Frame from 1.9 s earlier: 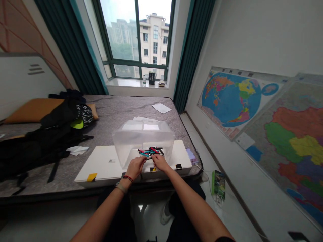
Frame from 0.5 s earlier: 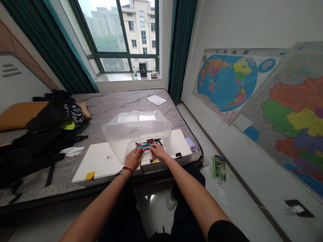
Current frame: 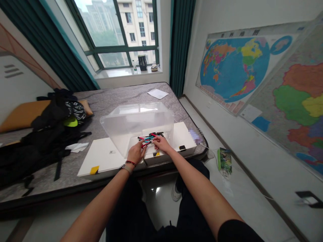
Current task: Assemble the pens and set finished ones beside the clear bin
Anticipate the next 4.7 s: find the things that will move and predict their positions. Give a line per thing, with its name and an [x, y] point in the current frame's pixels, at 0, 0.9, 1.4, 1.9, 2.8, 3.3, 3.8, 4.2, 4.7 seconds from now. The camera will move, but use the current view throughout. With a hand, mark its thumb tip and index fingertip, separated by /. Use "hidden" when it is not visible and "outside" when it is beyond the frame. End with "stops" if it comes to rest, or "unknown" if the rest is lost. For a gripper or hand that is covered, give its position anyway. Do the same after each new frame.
red pen with black tip: [147, 143] [145, 144] [144, 143] [130, 136] [121, 136] [146, 137] [153, 141] [134, 137] [136, 138]
left hand: [146, 147]/[145, 141] [144, 147]/[143, 142] [142, 146]/[142, 144] [137, 140]/[138, 139] [130, 138]/[127, 136] [144, 142]/[147, 141] [148, 148]/[150, 146] [141, 138]/[141, 135] [137, 135]/[141, 132]
right hand: [152, 142]/[152, 141] [153, 139]/[156, 141] [158, 133]/[159, 138] [154, 137]/[155, 141] [132, 168]/[133, 169] [141, 172]/[134, 171] [125, 169]/[122, 169] [128, 172]/[117, 169] [144, 140]/[144, 148]

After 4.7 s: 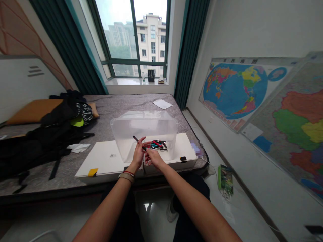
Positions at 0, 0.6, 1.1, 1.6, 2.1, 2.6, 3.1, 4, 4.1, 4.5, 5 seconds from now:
red pen with black tip: [140, 144] [147, 152] [146, 153] [146, 153] [147, 152] [146, 151] [146, 152] [147, 153] stops
left hand: [141, 141]/[145, 139] [143, 154]/[145, 152] [144, 155]/[144, 152] [146, 156]/[143, 154] [143, 154]/[142, 157] [143, 154]/[141, 157] [142, 154]/[142, 156] [145, 155]/[144, 156] [145, 155]/[144, 156] [144, 155]/[143, 157] [146, 157]/[146, 154]
right hand: [147, 147]/[145, 154] [153, 146]/[156, 154] [154, 147]/[156, 151] [154, 147]/[156, 151] [154, 148]/[155, 149] [156, 145]/[158, 149] [159, 143]/[160, 141] [152, 149]/[155, 154] stops

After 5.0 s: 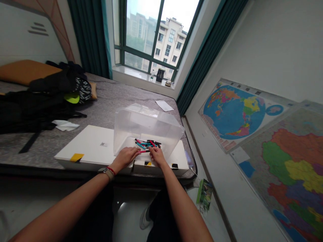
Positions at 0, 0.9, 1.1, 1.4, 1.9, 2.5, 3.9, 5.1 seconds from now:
red pen with black tip: [143, 151] [142, 150] [144, 150] [143, 149] [143, 150] [143, 152] [146, 149] [149, 148]
right hand: [149, 147]/[152, 154] [151, 149]/[152, 149] [151, 148]/[153, 148] [151, 149]/[152, 148] [150, 149]/[152, 149] [149, 151]/[149, 150] [150, 149]/[149, 149] [145, 152]/[146, 150]

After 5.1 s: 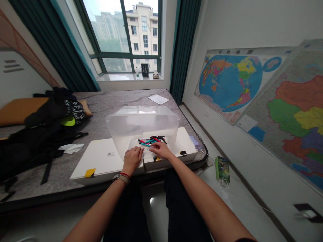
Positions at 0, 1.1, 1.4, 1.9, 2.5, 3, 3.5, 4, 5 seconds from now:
left hand: [143, 150]/[141, 153] [143, 150]/[141, 151] [142, 149]/[140, 151] [142, 148]/[141, 149] [142, 147]/[141, 146] [142, 147]/[142, 147] [137, 148]/[140, 142] [136, 140]/[137, 136] [138, 140]/[137, 138]
right hand: [150, 150]/[150, 147] [153, 134]/[152, 134] [156, 133]/[156, 132] [154, 143]/[151, 144] [155, 143]/[150, 140] [152, 151]/[143, 144] [156, 143]/[153, 133] [157, 143]/[155, 132] [154, 145]/[152, 146]

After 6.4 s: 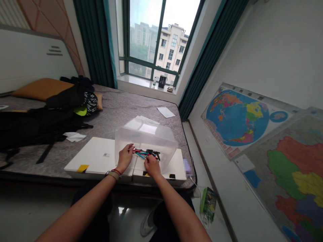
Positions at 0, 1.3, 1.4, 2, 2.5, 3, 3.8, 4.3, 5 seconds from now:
left hand: [134, 147]/[134, 144] [134, 156]/[138, 154] [132, 160]/[136, 158] [131, 163]/[134, 162] [131, 164]/[134, 161] [131, 164]/[134, 162] [134, 163]/[136, 158] [134, 163]/[136, 159] [134, 165]/[134, 165]
right hand: [147, 160]/[146, 160] [147, 160]/[146, 161] [146, 160]/[146, 161] [144, 162]/[144, 162] [153, 154]/[152, 153] [152, 156]/[151, 153] [149, 177]/[148, 173] [150, 167]/[150, 166] [152, 154]/[151, 153]

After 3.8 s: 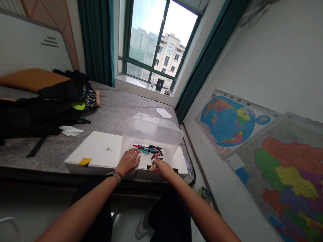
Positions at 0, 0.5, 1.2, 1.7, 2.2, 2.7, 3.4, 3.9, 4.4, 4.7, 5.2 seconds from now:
left hand: [140, 157]/[142, 152] [140, 157]/[141, 153] [140, 158]/[140, 158] [139, 158]/[140, 157] [140, 158]/[140, 157] [140, 158]/[142, 156] [140, 158]/[143, 153] [150, 147]/[150, 145] [152, 147]/[151, 147] [152, 149]/[151, 147] [143, 156]/[144, 153]
right hand: [154, 170]/[153, 166] [154, 161]/[155, 160] [157, 149]/[155, 149] [160, 152]/[158, 150] [158, 152]/[156, 152] [155, 155]/[154, 155] [155, 157]/[154, 157] [155, 157]/[154, 157] [156, 157]/[154, 156] [158, 155]/[155, 154] [158, 154]/[155, 150]

